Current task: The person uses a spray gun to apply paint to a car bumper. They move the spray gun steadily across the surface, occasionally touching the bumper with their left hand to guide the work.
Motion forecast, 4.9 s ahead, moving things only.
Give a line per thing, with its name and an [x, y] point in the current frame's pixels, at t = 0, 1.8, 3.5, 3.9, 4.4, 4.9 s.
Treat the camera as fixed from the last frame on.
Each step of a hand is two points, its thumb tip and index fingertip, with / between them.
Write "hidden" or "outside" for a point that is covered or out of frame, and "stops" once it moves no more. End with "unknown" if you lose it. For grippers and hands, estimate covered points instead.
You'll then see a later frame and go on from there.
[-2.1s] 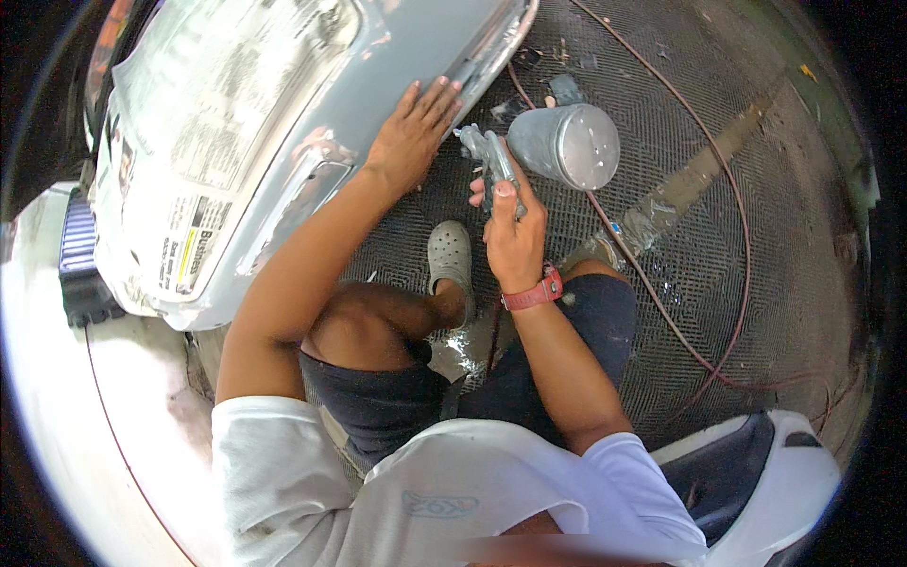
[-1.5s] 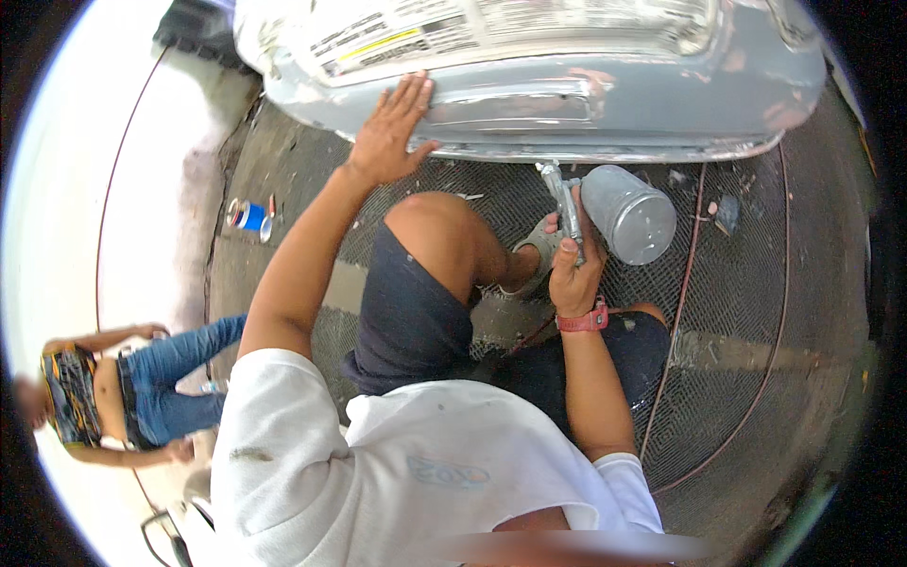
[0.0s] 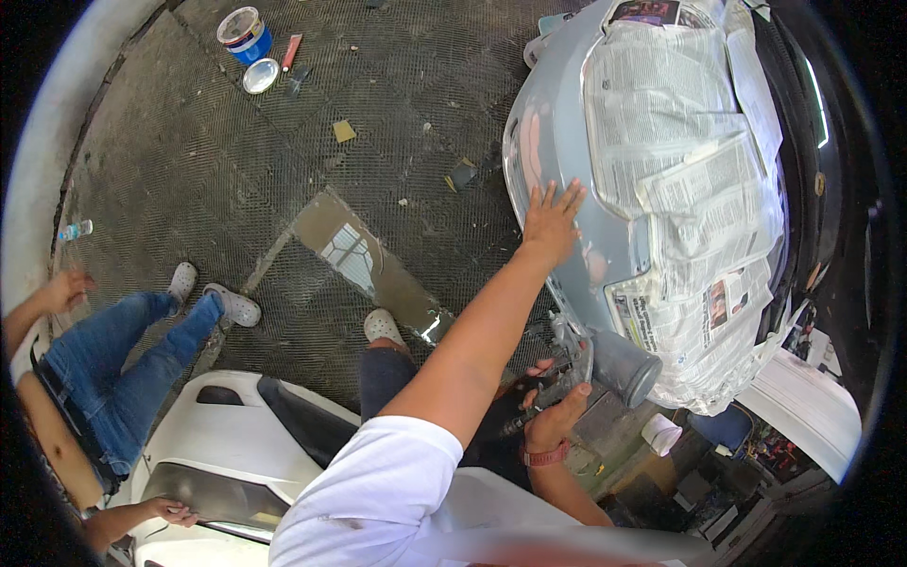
silver spray gun with paint cup: [595, 361] outside [452, 42] [422, 124] [429, 146] [458, 133]
left hand: [579, 230]/[582, 189] [547, 50]/[569, 53] unknown
right hand: [590, 381]/[569, 349] outside/[434, 3] [449, 1]/[451, 29] [438, 82]/[438, 101] [432, 123]/[434, 113] [451, 101]/[456, 100]

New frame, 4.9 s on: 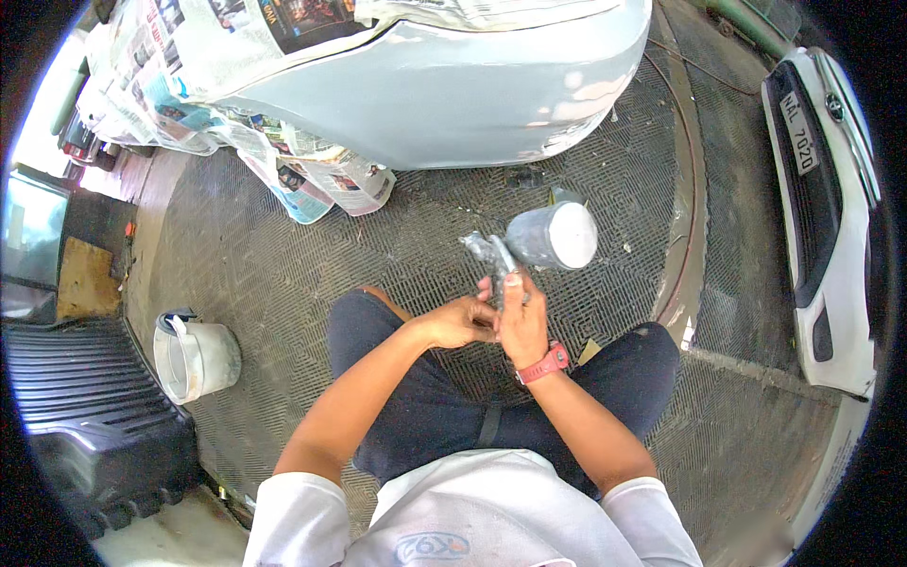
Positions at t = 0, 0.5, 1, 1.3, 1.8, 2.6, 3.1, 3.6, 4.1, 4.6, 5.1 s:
silver spray gun with paint cup: [527, 241] [439, 218] [424, 210] [468, 241] [471, 309] [474, 309] [439, 209] [428, 205] [510, 268] [491, 241] [554, 269]
left hand: [499, 339]/[503, 333] [437, 309]/[444, 304] [428, 301]/[436, 298] [437, 310]/[447, 303] [435, 279]/[444, 299] [444, 281]/[440, 303] [429, 321]/[446, 308] [423, 309]/[433, 300] [452, 337]/[460, 328] [447, 327]/[450, 317] [458, 320]/[465, 308]
right hand: [510, 270]/[489, 268] [411, 249]/[417, 229] [394, 243]/[403, 221] [434, 268]/[441, 241] [448, 350]/[450, 310] [450, 345]/[454, 306] [412, 245]/[412, 221] [397, 234]/[398, 231] [474, 282]/[461, 278] [464, 264]/[446, 271] [538, 275]/[513, 272]

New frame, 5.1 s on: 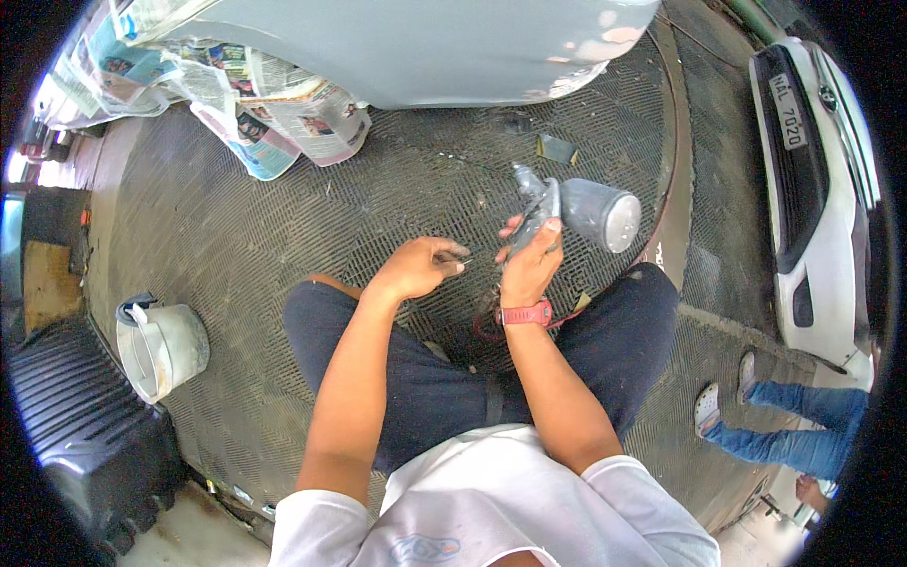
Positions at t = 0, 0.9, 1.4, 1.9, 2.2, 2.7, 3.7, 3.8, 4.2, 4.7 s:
silver spray gun with paint cup: [571, 211] [590, 210] [541, 198] [579, 205] [611, 233] [605, 246] [606, 174] [612, 182] [601, 180] [557, 206]
left hand: [459, 270]/[463, 256] [511, 281]/[515, 265] [489, 273]/[489, 269] [501, 272]/[501, 246] [467, 199]/[468, 166] [440, 174]/[448, 137] [561, 254]/[567, 249] [560, 258]/[566, 249] [551, 265]/[558, 254] [480, 190]/[474, 194]
right hand: [556, 217]/[522, 214] [569, 216]/[549, 208] [525, 222]/[521, 196] [556, 225]/[551, 195] [588, 240]/[584, 217] [586, 256]/[572, 234] [595, 196]/[583, 180] [600, 197]/[591, 180] [594, 204]/[585, 184] [542, 248]/[531, 212]

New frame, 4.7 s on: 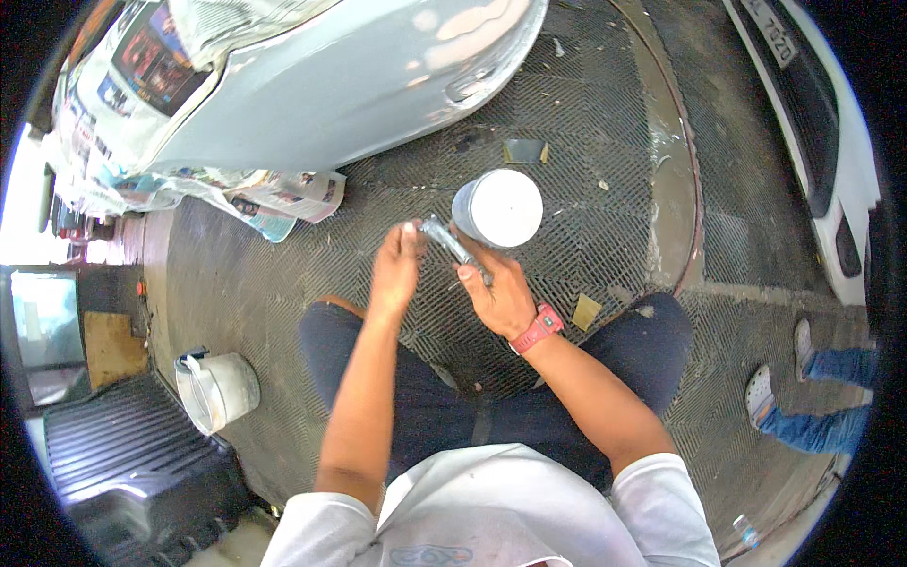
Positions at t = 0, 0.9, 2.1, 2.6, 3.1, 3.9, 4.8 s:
silver spray gun with paint cup: [476, 220] [454, 248] [548, 190] [537, 178] [572, 171] [585, 157] [585, 151]
left hand: [412, 222]/[422, 224] [432, 252]/[423, 256] [477, 262]/[478, 248] [510, 284]/[516, 276] [527, 271]/[533, 263] [537, 270]/[542, 260] [443, 312]/[430, 271]
right hand: [459, 267]/[457, 231] [437, 287]/[440, 262] [522, 214]/[523, 189] [519, 206]/[503, 201] [553, 195]/[542, 177] [557, 188]/[555, 167] [565, 172]/[544, 170]

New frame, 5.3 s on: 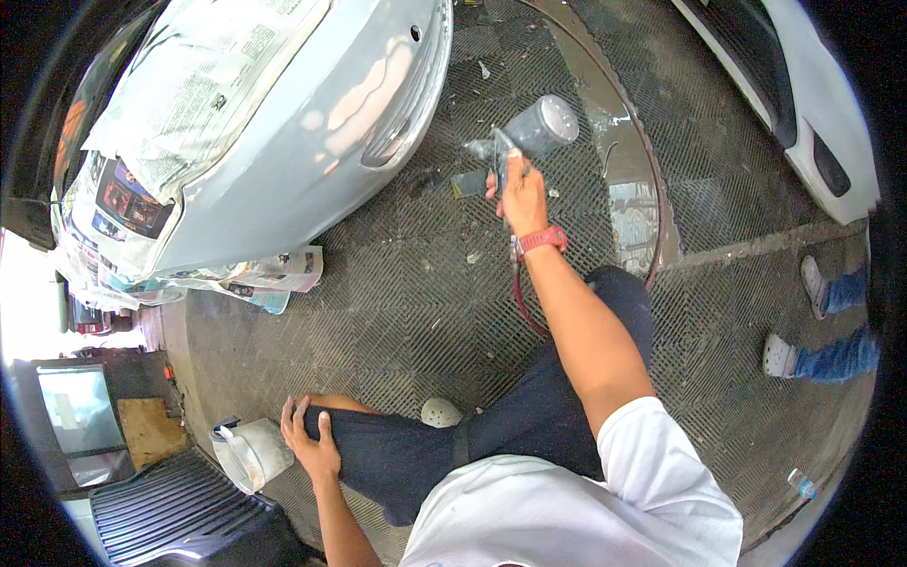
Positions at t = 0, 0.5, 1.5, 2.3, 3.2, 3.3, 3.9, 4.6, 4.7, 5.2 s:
silver spray gun with paint cup: [522, 137] [532, 86] [430, 201] [444, 170] [487, 33] [473, 44] [318, 102] [222, 110] [251, 76] [194, 100]
left hand: [324, 416]/[306, 402] [329, 432]/[309, 422] [456, 317]/[469, 303] [486, 308]/[493, 288] [356, 382]/[342, 365] [356, 381]/[342, 364] [359, 368]/[346, 350] [357, 364]/[345, 347] unknown
right hand: [513, 149]/[493, 167] [519, 90]/[507, 110] [430, 240]/[420, 254] [425, 225]/[418, 239] [476, 46]/[468, 80] [467, 68]/[459, 100] [307, 166]/[327, 176] [215, 135]/[251, 166] [239, 94]/[277, 130] [170, 106]/[228, 139]

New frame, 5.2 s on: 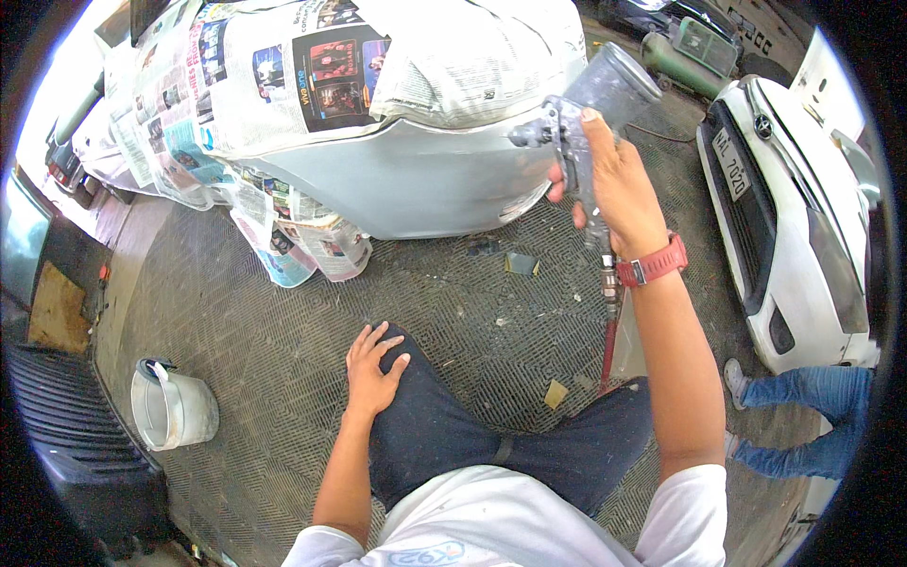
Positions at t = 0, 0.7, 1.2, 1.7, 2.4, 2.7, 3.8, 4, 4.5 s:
silver spray gun with paint cup: [585, 118] [638, 87] [666, 101] [511, 143] [349, 98] [489, 104] [265, 159] [352, 215] [342, 267]
left hand: [406, 359]/[400, 340] [402, 361]/[396, 342] [396, 366]/[390, 347] [413, 346]/[399, 326] [401, 341]/[387, 326] [399, 340]/[388, 325] [390, 342]/[379, 329] [372, 347]/[362, 336] [336, 370]/[329, 361]
right hand: [586, 109]/[556, 147] [630, 78]/[614, 111] [647, 94]/[633, 124] [495, 162]/[472, 187] [335, 101]/[338, 143] [480, 99]/[475, 138] [243, 211]/[265, 188] [315, 259]/[328, 229] [313, 300]/[322, 260]

